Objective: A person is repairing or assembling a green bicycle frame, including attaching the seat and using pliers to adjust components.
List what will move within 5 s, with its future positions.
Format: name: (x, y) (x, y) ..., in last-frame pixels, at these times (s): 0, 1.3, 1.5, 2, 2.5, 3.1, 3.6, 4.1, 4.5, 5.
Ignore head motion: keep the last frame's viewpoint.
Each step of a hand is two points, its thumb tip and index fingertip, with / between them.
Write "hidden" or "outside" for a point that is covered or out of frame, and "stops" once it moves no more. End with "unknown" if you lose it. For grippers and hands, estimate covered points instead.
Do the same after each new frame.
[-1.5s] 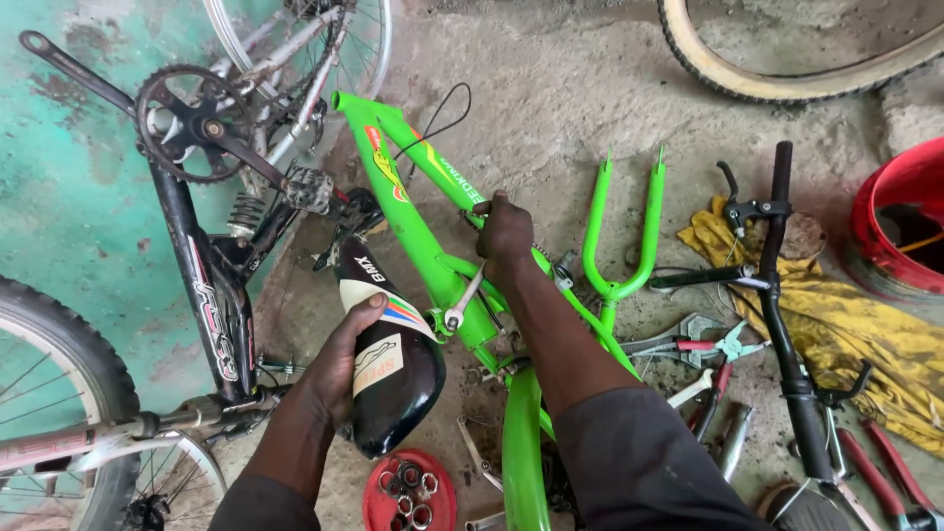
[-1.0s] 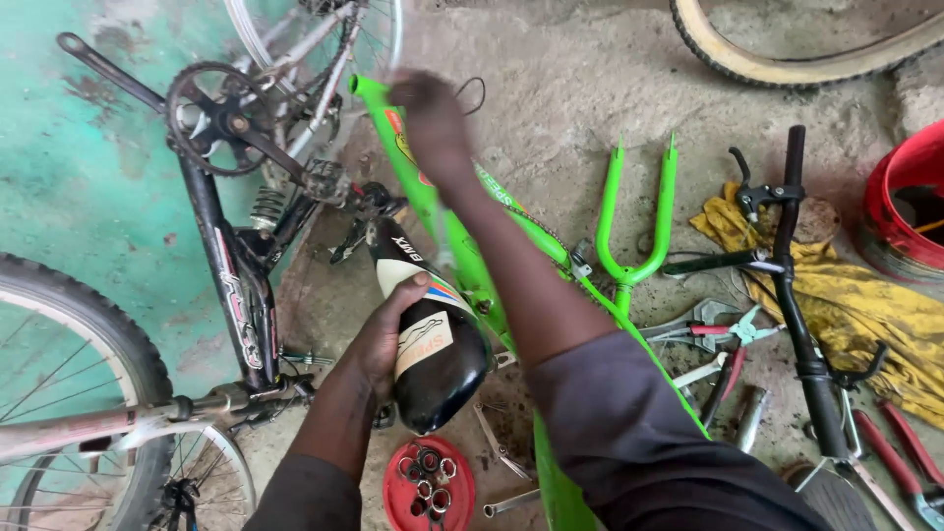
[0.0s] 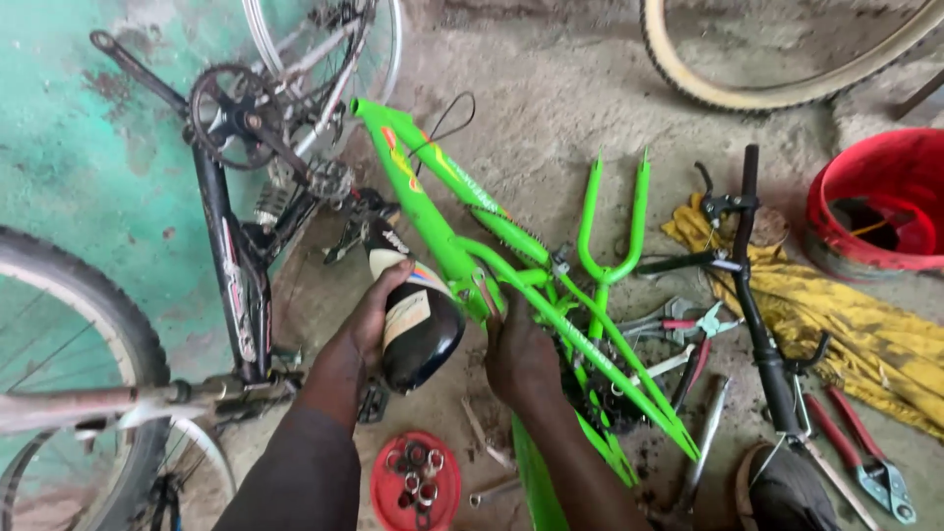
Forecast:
green bicycle frame with black seat: (487, 288) (483, 307) (488, 310) (514, 296) (507, 316) (533, 345) (522, 351) (513, 390) (521, 353) (514, 333)
small silver wrench: (487, 296) (476, 310) (474, 311) hidden hidden hidden hidden (592, 213) (618, 155) hidden
left hand: (410, 263)/(428, 288) (413, 269)/(431, 288) (411, 270)/(425, 288) (445, 216)/(456, 239) (503, 207)/(484, 230) (466, 208)/(499, 228) (470, 194)/(483, 210) (482, 236)/(478, 200) (478, 233)/(457, 203) (457, 211)/(454, 205)
right hand: (496, 320)/(503, 292) (495, 331)/(480, 304) (493, 328)/(483, 317) (529, 299)/(518, 271) (562, 296)/(554, 307) (462, 264)/(541, 261) (521, 252)/(534, 281) (564, 213)/(541, 248) (592, 183)/(599, 211) (728, 418)/(733, 429)

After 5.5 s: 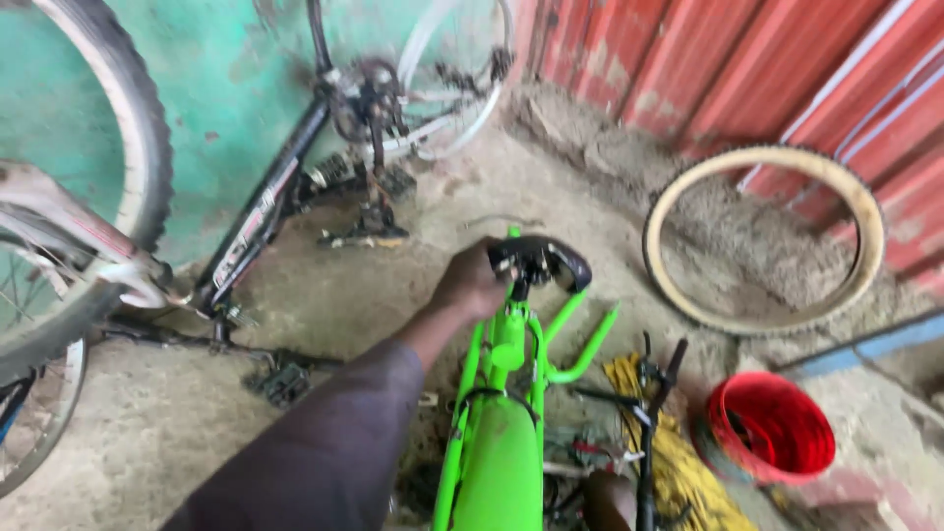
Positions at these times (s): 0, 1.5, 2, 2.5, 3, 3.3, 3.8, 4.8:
green bicycle frame with black seat: (504, 361) (533, 403) (535, 394) (533, 402) stops
small silver wrench: hidden (661, 221) (645, 217) (606, 216) (608, 217) (608, 215) (613, 217) (595, 221)
red-handled pliers: hidden (528, 187) (419, 278) (454, 348) (456, 338) (468, 333) (468, 336) (488, 334)
left hand: (519, 267)/(506, 244) (518, 223)/(513, 271) (430, 334)/(426, 351) (472, 402)/(473, 405) (459, 376)/(458, 387) (470, 375)/(470, 383) (471, 375)/(467, 388) (508, 396)/(489, 400)

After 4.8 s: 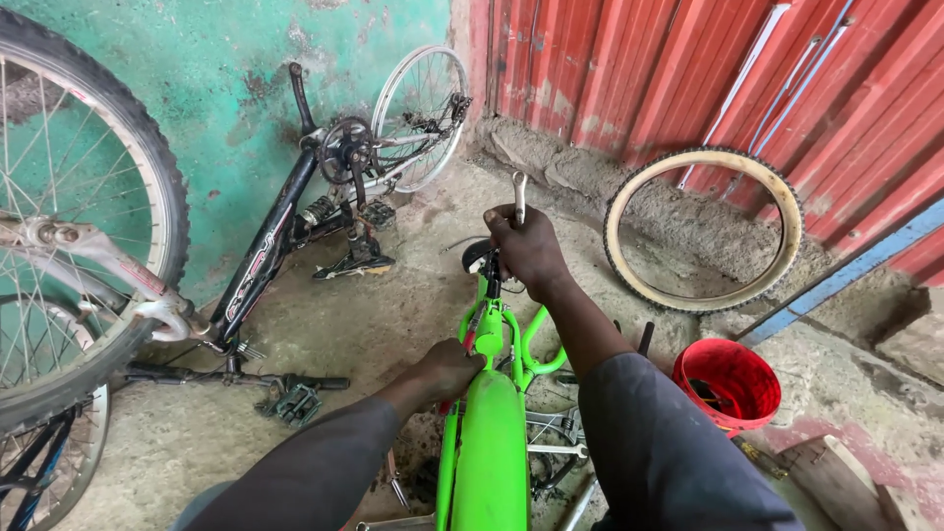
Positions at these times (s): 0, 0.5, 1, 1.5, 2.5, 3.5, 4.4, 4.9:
small silver wrench: (519, 201) (521, 202) (593, 209) (499, 275) hidden hidden (552, 235) hidden
left hand: (480, 360)/(467, 371) (474, 346)/(460, 362) (462, 348)/(456, 366) (468, 353)/(460, 371) (461, 335)/(458, 357) (467, 359)/(459, 358) stops
right hand: (495, 219)/(492, 224) (497, 219)/(493, 224) (578, 213)/(577, 241) (483, 291)/(495, 289) (612, 294)/(618, 290) (573, 309)/(571, 304) (567, 269)/(564, 266) (518, 353)/(522, 336)

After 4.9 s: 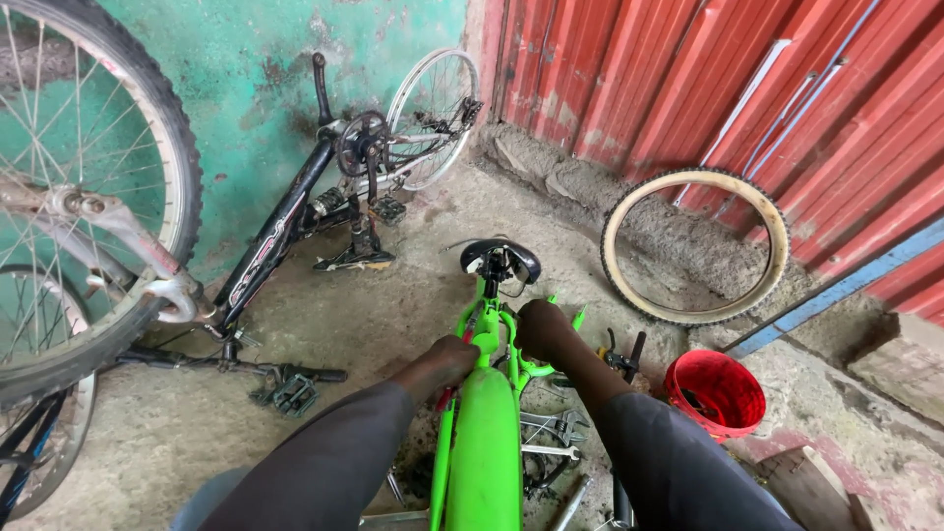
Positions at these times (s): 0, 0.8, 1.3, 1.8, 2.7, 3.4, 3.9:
right hand: (519, 354)/(523, 338) (503, 361)/(509, 349) (523, 350)/(534, 349) (519, 328)/(520, 338) (520, 325)/(519, 321) (508, 332)/(495, 348) (504, 335)/(501, 352)

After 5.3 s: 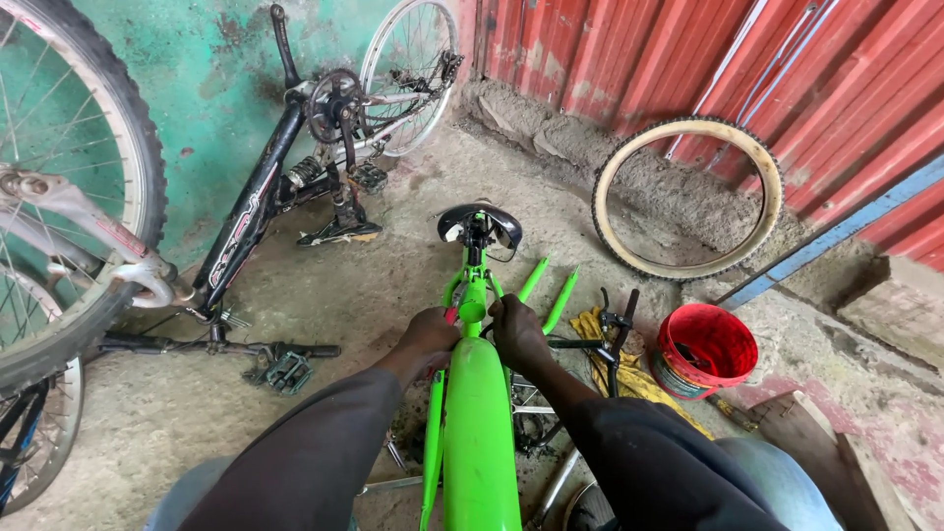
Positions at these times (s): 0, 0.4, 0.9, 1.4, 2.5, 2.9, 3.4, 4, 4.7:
red-handled pliers: (451, 313) (451, 314) (446, 314) (447, 311) (447, 350) (454, 318) (476, 318) (468, 320) (474, 311)
left hand: (456, 337)/(456, 331) (461, 342)/(456, 336) (451, 339)/(439, 336) (459, 327)/(444, 335) (458, 322)/(451, 323) (464, 287)/(450, 294) (492, 280)/(475, 290) (487, 282)/(477, 294) (483, 263)/(478, 289)
right hand: (496, 304)/(491, 317) (497, 306)/(491, 318) (502, 308)/(495, 321) (499, 305)/(494, 323) (498, 309)/(492, 324) (496, 308)/(491, 326) (496, 309)/(493, 325) (498, 314)/(492, 328) (493, 325)/(494, 327)

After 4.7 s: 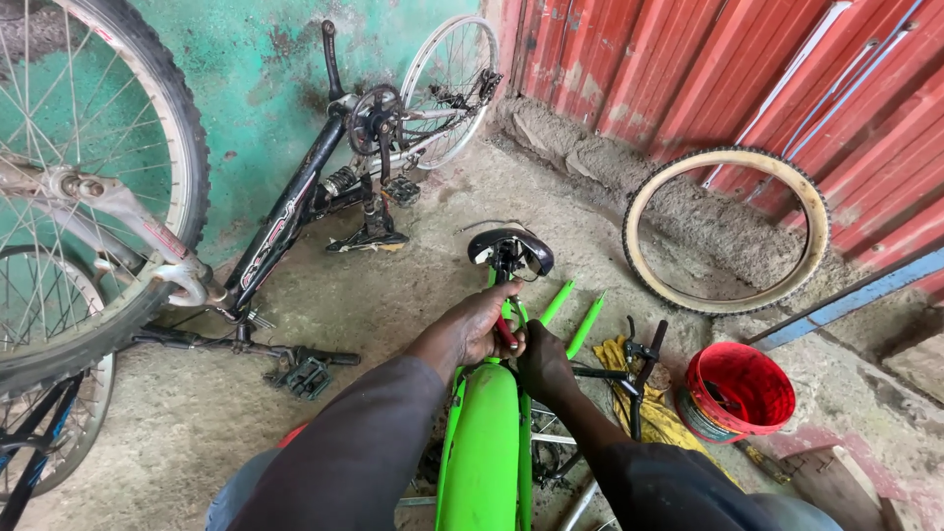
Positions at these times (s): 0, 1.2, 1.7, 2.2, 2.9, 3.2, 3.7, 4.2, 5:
red-handled pliers: (504, 326) (479, 309) (483, 320) (485, 324) (487, 327) (485, 327) (489, 333) stops
left hand: (518, 279)/(510, 304) (468, 298)/(481, 311) (487, 265)/(492, 309) (497, 279)/(495, 312) (501, 295)/(490, 309) (502, 295)/(490, 306) stops
right hand: (522, 342)/(522, 344) (515, 330)/(513, 344) (514, 328)/(512, 344) (517, 327)/(514, 344) (513, 334)/(515, 342) (513, 343)/(518, 342) (522, 334)/(533, 339) (527, 326)/(535, 340) (560, 331)/(563, 332)

